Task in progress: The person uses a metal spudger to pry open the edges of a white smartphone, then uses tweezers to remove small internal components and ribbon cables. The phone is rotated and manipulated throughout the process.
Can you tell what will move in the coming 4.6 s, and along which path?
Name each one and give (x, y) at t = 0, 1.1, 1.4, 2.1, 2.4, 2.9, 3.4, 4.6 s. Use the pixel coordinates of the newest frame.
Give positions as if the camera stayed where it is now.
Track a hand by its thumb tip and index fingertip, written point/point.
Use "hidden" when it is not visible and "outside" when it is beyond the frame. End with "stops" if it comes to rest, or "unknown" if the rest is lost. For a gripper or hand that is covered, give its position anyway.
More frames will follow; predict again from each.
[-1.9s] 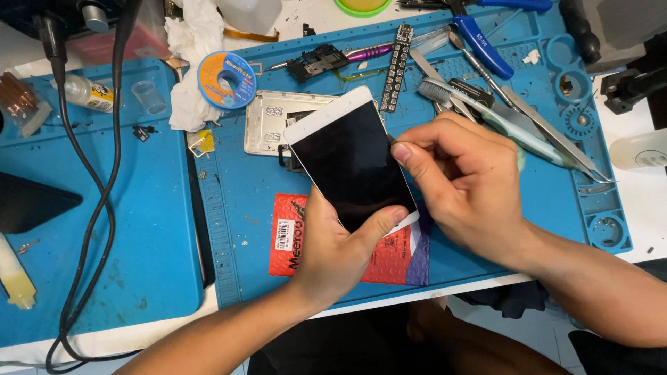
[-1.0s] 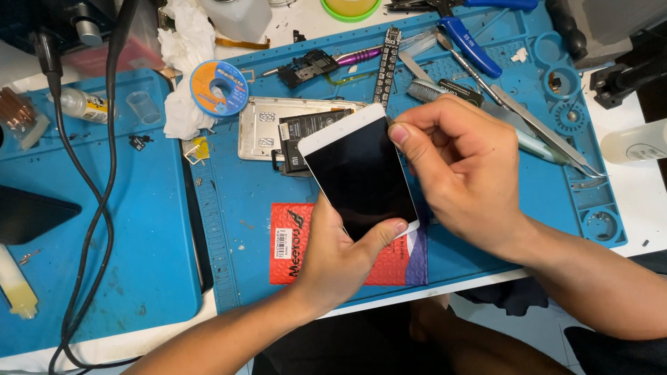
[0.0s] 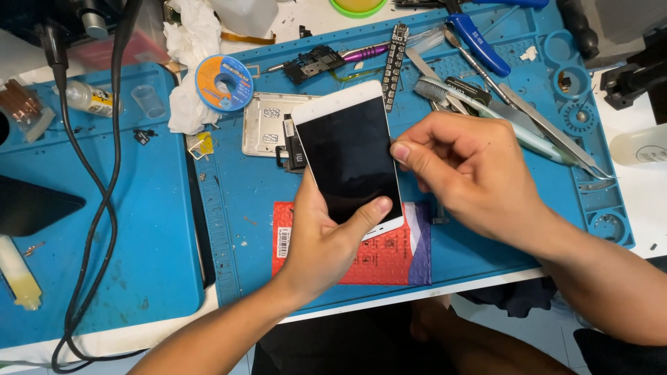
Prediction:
white smartphone screen assembly: (349, 161) (338, 155) (328, 152) (288, 136) (300, 134) (326, 124) (370, 171) (359, 215)
left hand: (389, 199)/(363, 144) (348, 152)/(345, 157) (334, 148)/(337, 138) (288, 134)/(282, 108) (312, 141)/(298, 102) (284, 146)/(343, 115) (401, 228)/(333, 160) (396, 218)/(402, 192)
right hand: (396, 148)/(399, 162) (380, 202)/(382, 217) (368, 216)/(386, 233) (373, 194)/(367, 184) (382, 180)/(374, 166) (405, 158)/(383, 147) (444, 177)/(434, 165) (419, 217)/(425, 225)

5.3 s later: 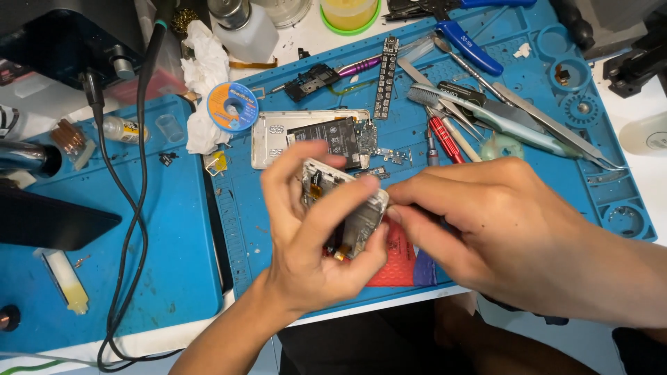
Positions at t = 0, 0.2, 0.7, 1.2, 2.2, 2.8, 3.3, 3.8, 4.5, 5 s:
white smartphone screen assembly: (346, 211) (346, 202) (344, 196) (356, 219) (352, 212) (344, 215) (327, 214) (336, 215) stops
long metal spudger: hidden hidden (550, 192) (559, 48) (526, 171) (522, 171) (503, 190) (498, 249) (508, 205) (496, 229)
left hand: (379, 217)/(369, 182) (377, 210)/(326, 152) (374, 233)/(317, 134) (340, 186)/(361, 128) (349, 194)/(366, 164) (346, 193)/(363, 164) (374, 205)/(303, 173) (383, 208)/(337, 199) (362, 210)/(351, 185) (364, 226)/(358, 198)
right hand: (396, 220)/(389, 215) (418, 219)/(402, 205) (519, 127)/(486, 111) (467, 102)/(453, 90) (421, 179)/(438, 163) (411, 176)/(423, 159) (388, 188)/(402, 172) (383, 222)/(394, 207) (422, 238)/(386, 216) (437, 229)/(407, 215)

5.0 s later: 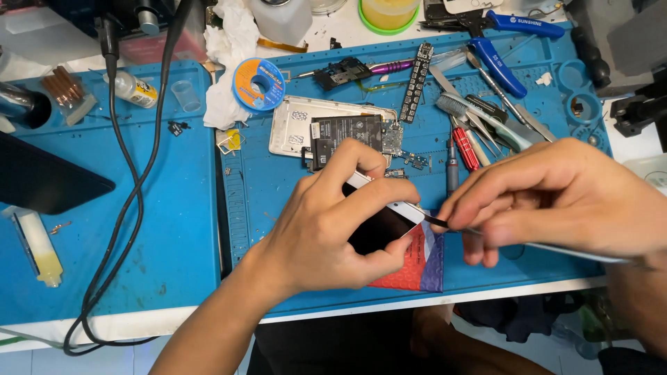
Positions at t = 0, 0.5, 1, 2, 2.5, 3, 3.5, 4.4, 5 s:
white smartphone screen assembly: (381, 219) (408, 216) (390, 209) (389, 213) (389, 215) (389, 213) (385, 212) (377, 205) (379, 208)
long metal spudger: (542, 246) (575, 238) (620, 228) (616, 219) (622, 223) (641, 248) (566, 195) hidden hidden
left hand: (406, 229)/(412, 199) (396, 226)/(418, 223) (406, 240)/(419, 244) (417, 251)/(413, 255) (416, 245)/(404, 257) (423, 253)/(409, 258) (416, 236)/(400, 244) (397, 204)/(389, 189) (399, 204)/(390, 192)
right hand: (486, 240)/(450, 222) (471, 242)/(462, 226) (470, 268)/(462, 238) (461, 275)/(457, 235) (462, 251)/(458, 241) (454, 269)/(454, 245) (460, 241)/(436, 225) (443, 208)/(433, 205) (451, 219)/(476, 223)

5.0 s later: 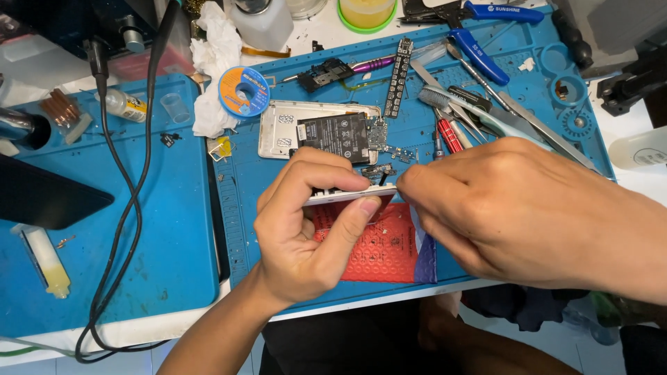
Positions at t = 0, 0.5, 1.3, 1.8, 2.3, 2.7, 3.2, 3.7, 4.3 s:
white smartphone screen assembly: (350, 203) (347, 205) (346, 205) (343, 204) (340, 201) (338, 200) (339, 202) (331, 207) (333, 211)
left hand: (369, 199)/(360, 187) (366, 200)/(357, 185) (364, 197)/(355, 182) (360, 195)/(351, 180) (354, 192)/(342, 178) (354, 191)/(342, 179) (355, 195)/(341, 183) (351, 198)/(333, 194) (353, 205)/(335, 202)
right hand: (427, 210)/(450, 212) (420, 209)/(438, 213) (419, 207)/(439, 211) (406, 196)/(395, 199) (404, 201)/(394, 198) (401, 199)/(392, 193) (398, 199)/(395, 201) (392, 197)/(399, 206) (400, 210)/(426, 223)

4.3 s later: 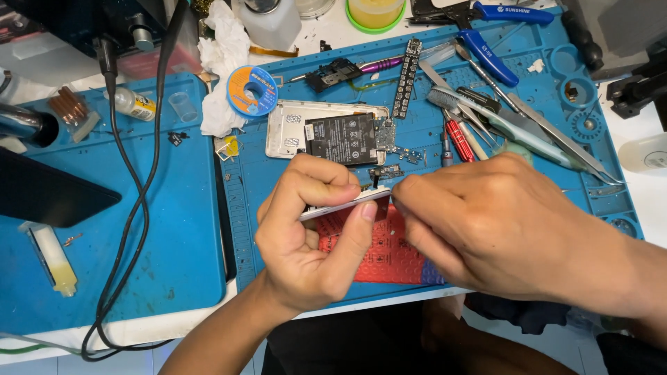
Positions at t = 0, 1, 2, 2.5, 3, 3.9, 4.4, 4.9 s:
white smartphone screen assembly: (346, 210) (353, 209) (350, 203) (343, 202) (335, 191) (331, 192) (357, 186) (358, 191)
left hand: (365, 205)/(348, 202) (370, 204)/(349, 200) (365, 196)/(345, 190) (355, 197)/(332, 191) (335, 168)/(301, 166) (321, 175)/(289, 171) (362, 176)/(356, 151) (381, 192)/(357, 181)
right hand: (412, 210)/(439, 223) (420, 214)/(453, 222) (433, 223)/(439, 219) (392, 233)/(405, 235) (386, 230)/(403, 234) (389, 226)/(398, 225) (407, 228)/(417, 221) (425, 230)/(413, 218)

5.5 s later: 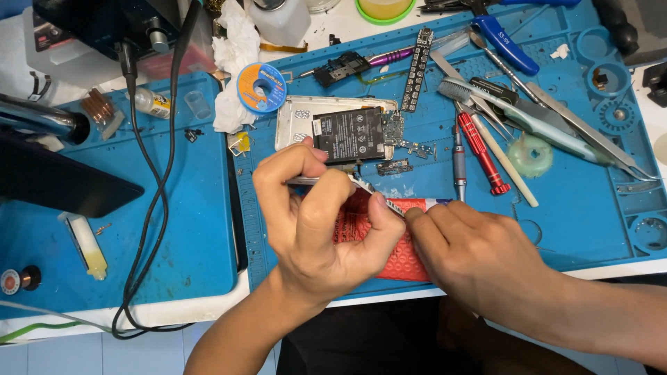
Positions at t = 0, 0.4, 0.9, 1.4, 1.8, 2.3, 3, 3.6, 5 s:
white smartphone screen assembly: (356, 191) (353, 185) (355, 190) (324, 198) (338, 206) (353, 209) (336, 216) (336, 208) (332, 213)
long metal spudger: hidden hidden hidden hidden (613, 152) (547, 256) (479, 290) (481, 287) (444, 306)
left hand: (372, 192)/(350, 183) (368, 182)/(346, 169) (372, 193)/(349, 174) (380, 196)/(362, 182) (390, 198)/(379, 192) (393, 199)/(395, 197) (366, 201)/(375, 199) (378, 194)/(378, 183) (378, 204)/(371, 185)
right hand: (434, 223)/(427, 230) (434, 224)/(429, 230) (438, 242)/(434, 252) (495, 233)/(472, 182) (552, 187)/(531, 142) (420, 235)/(448, 230) (395, 241)/(422, 244) (393, 228)/(423, 230) (378, 236)/(402, 241)

